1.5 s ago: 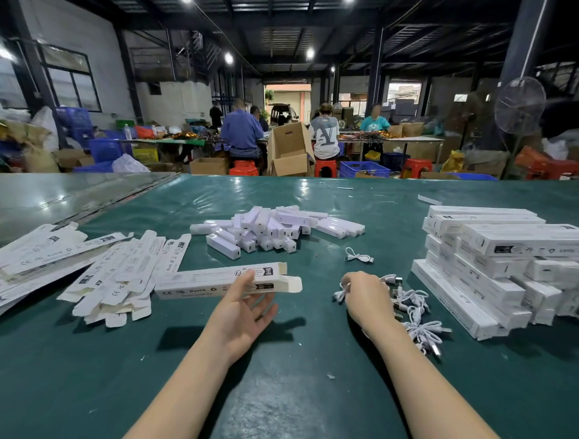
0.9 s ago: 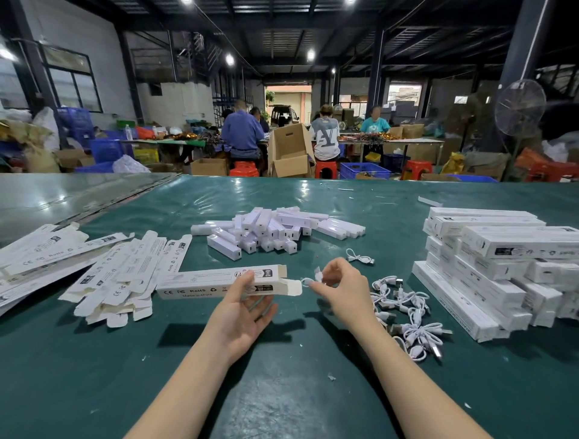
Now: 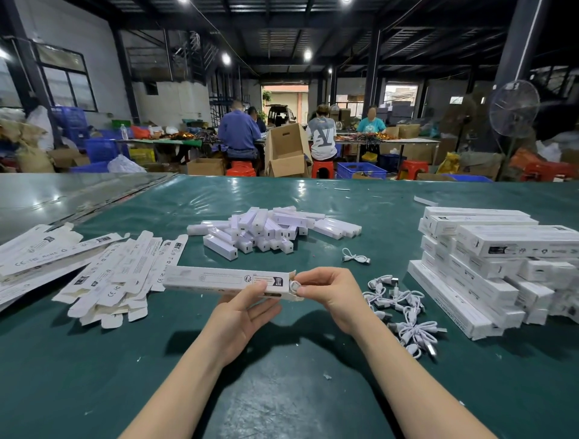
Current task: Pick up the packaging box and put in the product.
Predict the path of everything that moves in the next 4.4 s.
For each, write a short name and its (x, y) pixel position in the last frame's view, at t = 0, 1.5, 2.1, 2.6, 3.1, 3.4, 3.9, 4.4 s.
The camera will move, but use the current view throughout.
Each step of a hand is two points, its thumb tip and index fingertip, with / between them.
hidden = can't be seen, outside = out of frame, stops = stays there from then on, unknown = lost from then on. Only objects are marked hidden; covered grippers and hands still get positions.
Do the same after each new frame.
left hand: (268, 285)/(274, 276) (269, 282)/(268, 275) (271, 282)/(268, 276) (265, 277)/(266, 275) (268, 282)/(262, 278) (272, 285)/(270, 280) (277, 287)/(276, 282) (269, 281)/(267, 276)
right hand: (291, 293)/(292, 287) (285, 282)/(292, 281) (292, 294)/(291, 274) (283, 288)/(280, 288) (288, 281)/(283, 277) (288, 280)/(291, 279) (295, 279)/(292, 282) (281, 287)/(284, 275)

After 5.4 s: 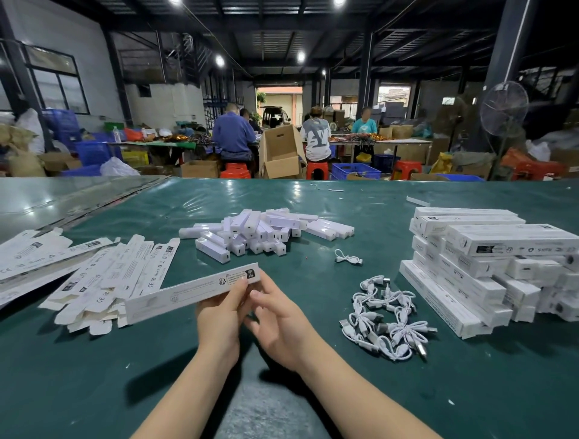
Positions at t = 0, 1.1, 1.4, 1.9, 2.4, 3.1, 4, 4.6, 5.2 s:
long white printed box: (194, 292) (478, 220) (500, 219) stops
long white printed box: (125, 261) (125, 261) (125, 261) (125, 261) (126, 265) (320, 254) (321, 277) (327, 281) (316, 283)
left hand: (243, 281)/(240, 272) (251, 275)/(264, 289) (258, 284)/(261, 291) (206, 298)/(191, 279) (146, 291)/(133, 284) (285, 290)/(293, 269) (267, 304)/(285, 294) (290, 312)/(289, 289) (275, 297)/(272, 286)
right hand: (240, 297)/(233, 268) (435, 217)/(430, 219) (346, 232)/(347, 229) (276, 309)/(270, 308) (277, 311)/(269, 313) (297, 269)/(292, 265) (305, 271)/(309, 271) (331, 258)/(322, 277) (302, 278)/(296, 267)

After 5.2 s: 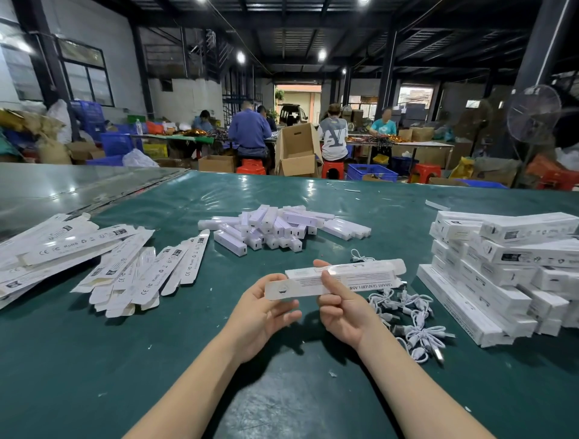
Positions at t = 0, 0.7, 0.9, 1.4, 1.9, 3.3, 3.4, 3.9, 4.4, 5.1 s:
left hand: (291, 292)/(290, 281) (284, 294)/(281, 296) (272, 302)/(266, 298) (269, 281)/(267, 278) (266, 286)/(268, 283) (272, 277)/(276, 274) (273, 275)/(279, 271) (270, 269)/(273, 270) (267, 267)/(268, 267) (290, 271)/(289, 250)
right hand: (319, 275)/(313, 263) (319, 263)/(312, 275) (306, 282)/(301, 280) (312, 277)/(300, 274) (305, 276)/(302, 276) (318, 279)/(307, 271) (323, 282)/(310, 269) (319, 285)/(309, 265) (318, 286)/(307, 264) (314, 267)/(319, 255)

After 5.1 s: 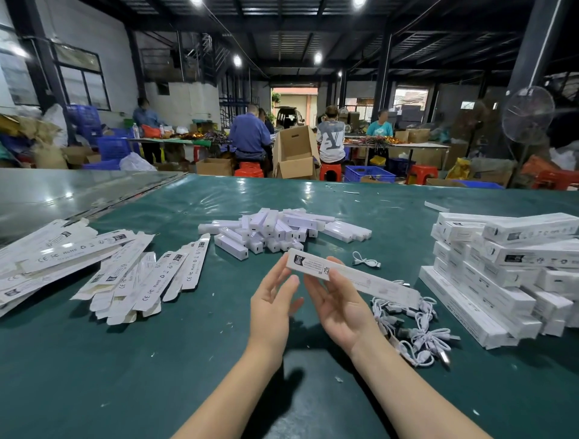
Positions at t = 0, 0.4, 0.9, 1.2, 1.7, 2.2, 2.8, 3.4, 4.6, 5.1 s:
long white printed box: (352, 278) (267, 278) (224, 272) (217, 280) (222, 282) (243, 288) (224, 278) (226, 282) (226, 279) (219, 284)
white bar lamp: hidden hidden hidden hidden hidden (307, 243) (310, 267) (302, 282) (302, 271) hidden
bunch of white bar lamps: (286, 237) (286, 237) (286, 237) (268, 235) (279, 236) (290, 264) (303, 264) stops
left hand: (295, 276)/(293, 254) (236, 264)/(241, 265) (182, 258)/(199, 268) (174, 263)/(192, 270) (184, 260)/(198, 269) (220, 271)/(232, 264) (206, 260)/(218, 263) (210, 254)/(217, 264) (237, 263)/(235, 264) (220, 261)/(229, 267)
right hand: (320, 272)/(323, 260) (244, 303)/(256, 279) (273, 258)/(284, 228) (258, 249)/(265, 213) (275, 253)/(272, 239) (304, 269)/(302, 243) (325, 263)/(326, 269) (310, 272)/(318, 277) (310, 265)/(314, 269) (323, 259)/(314, 256)

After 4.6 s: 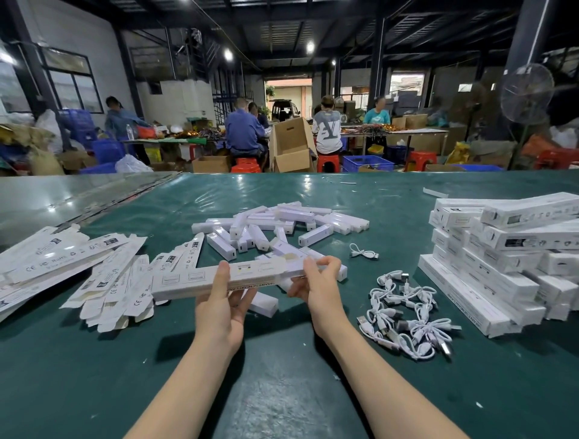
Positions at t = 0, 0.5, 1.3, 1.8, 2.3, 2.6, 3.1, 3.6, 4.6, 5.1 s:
coiled white USB cable: (364, 253) (364, 253) (352, 247) (350, 261) (298, 269) (297, 274) (292, 284) (290, 279) hidden hidden
left hand: (228, 261)/(227, 263) (211, 261)/(221, 266) (220, 264)/(225, 274) (221, 261)/(227, 272) (225, 264)/(233, 271) (224, 265)/(232, 271) (231, 268)/(236, 275) (228, 265)/(235, 273) stops
right hand: (305, 260)/(309, 263) (318, 253)/(308, 251) (357, 267)/(357, 238) (341, 258)/(353, 239) (298, 271)/(306, 255) (291, 278)/(289, 269) (300, 277)/(281, 271) (293, 277)/(281, 276) (283, 279)/(272, 273) (287, 270)/(281, 262)

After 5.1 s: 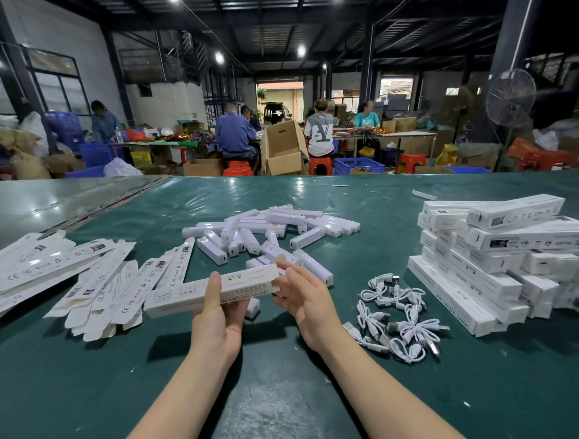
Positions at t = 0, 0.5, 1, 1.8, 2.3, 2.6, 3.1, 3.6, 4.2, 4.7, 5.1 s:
long white printed box: (213, 291) (223, 282) (206, 277) (208, 278) (206, 277) (214, 275) (211, 282) (206, 284) (186, 293) (231, 265) (420, 183)
left hand: (217, 271)/(224, 278) (246, 269)/(249, 275) (247, 267)/(256, 270) (244, 274)/(248, 278) (239, 271)/(242, 273) (252, 275)/(250, 274) (251, 274)/(254, 272) (245, 275)/(245, 274) (224, 271)/(235, 276) (247, 269)/(259, 279) (243, 271)/(271, 286)
right hand: (278, 274)/(272, 266) (277, 286)/(285, 271) (270, 298)/(269, 274) (271, 290)/(269, 292) (265, 288)/(263, 289) (273, 291)/(282, 278) (272, 281)/(274, 277) (272, 283)/(274, 287) (252, 298)/(247, 272) (268, 290)/(270, 288) (394, 207)/(397, 209)

